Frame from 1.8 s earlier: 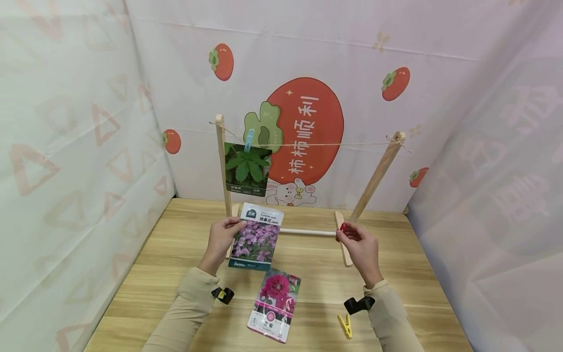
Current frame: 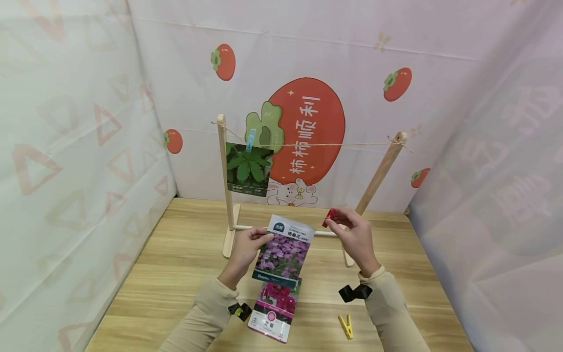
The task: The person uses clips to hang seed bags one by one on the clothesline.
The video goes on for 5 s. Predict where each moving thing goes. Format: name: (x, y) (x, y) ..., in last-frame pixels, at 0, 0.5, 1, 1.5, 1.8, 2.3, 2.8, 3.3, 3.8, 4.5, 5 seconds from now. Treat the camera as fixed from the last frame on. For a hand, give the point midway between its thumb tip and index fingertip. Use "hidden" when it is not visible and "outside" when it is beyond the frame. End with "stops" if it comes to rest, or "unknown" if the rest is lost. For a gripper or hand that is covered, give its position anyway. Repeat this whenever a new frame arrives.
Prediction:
seed packet with small purple flowers: (283, 250) (285, 249) (286, 238) (288, 219) (287, 209) (289, 196) (294, 189) (292, 183) stops
red clothespin: (330, 216) (320, 210) (318, 199) (317, 180) (314, 166) (308, 144) (300, 136) (297, 143) (297, 147) stops
left hand: (271, 236) (273, 234) (273, 223) (273, 205) (272, 194) (274, 182) (279, 176) (277, 172) (280, 167) (279, 168) (275, 170)
right hand: (329, 217) (322, 210) (319, 198) (318, 176) (315, 164) (310, 139) (301, 126) (296, 134) (296, 136) (299, 138) (303, 144)

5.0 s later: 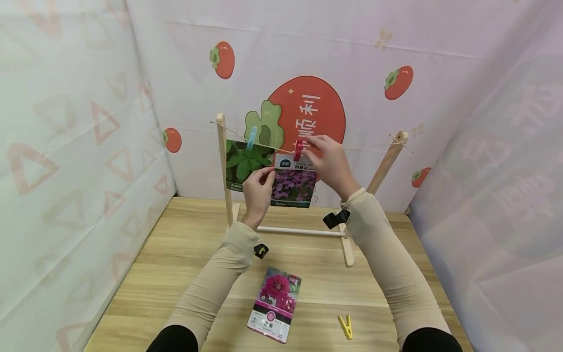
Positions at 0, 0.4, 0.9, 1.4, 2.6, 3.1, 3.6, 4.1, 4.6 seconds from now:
left hand: (274, 169) (272, 170) (279, 186) (281, 202) (280, 236) (278, 244) (279, 250) (283, 259) (280, 272)
right hand: (303, 143) (301, 163) (301, 188) (310, 206) (329, 249) (333, 266) (334, 279) (337, 291) (343, 301)

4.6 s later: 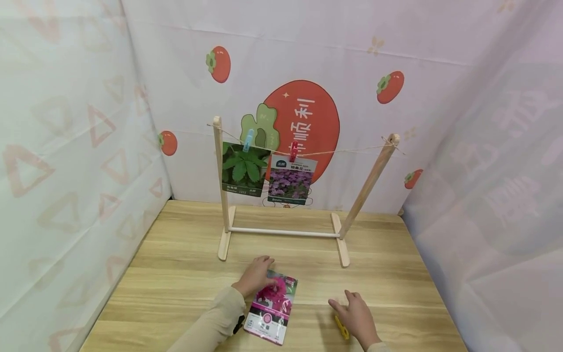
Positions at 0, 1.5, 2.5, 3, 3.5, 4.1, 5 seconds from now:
seed packet with large magenta flower: (271, 307) (270, 309) (276, 295) (275, 290) (272, 284) (273, 270) (276, 259)
yellow clothespin: (341, 327) hidden hidden hidden (345, 294) (341, 285) (344, 268)
left hand: (276, 274) (264, 285) (263, 274) (267, 267) (264, 260) (262, 248) (262, 238)
right hand: (339, 301) (337, 325) (339, 326) (344, 307) (344, 294) (341, 281) (345, 264)

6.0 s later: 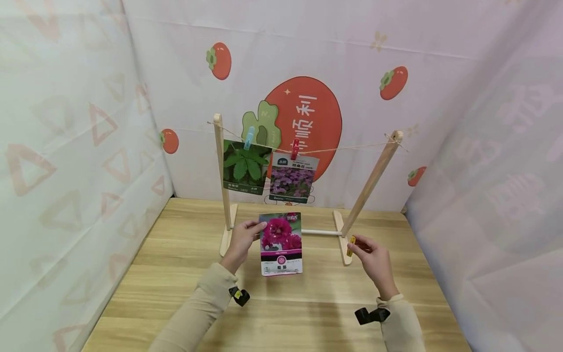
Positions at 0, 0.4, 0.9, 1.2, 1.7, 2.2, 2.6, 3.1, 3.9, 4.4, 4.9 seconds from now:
seed packet with large magenta flower: (281, 243) (280, 240) (284, 238) (285, 236) (289, 227) (296, 218) (304, 212) (315, 200) (339, 191) (342, 185) (344, 181)
yellow clothespin: (351, 245) (352, 238) (355, 233) (357, 227) (360, 213) (357, 194) (357, 184) (360, 168) (353, 140) (349, 140) (349, 146)
left hand: (266, 224) (265, 222) (267, 218) (269, 215) (273, 207) (280, 197) (287, 189) (299, 178) (323, 170) (329, 164) (331, 161)
right hand: (351, 241) (353, 234) (357, 229) (359, 224) (362, 210) (359, 190) (360, 178) (362, 162) (357, 130) (353, 129) (353, 135)

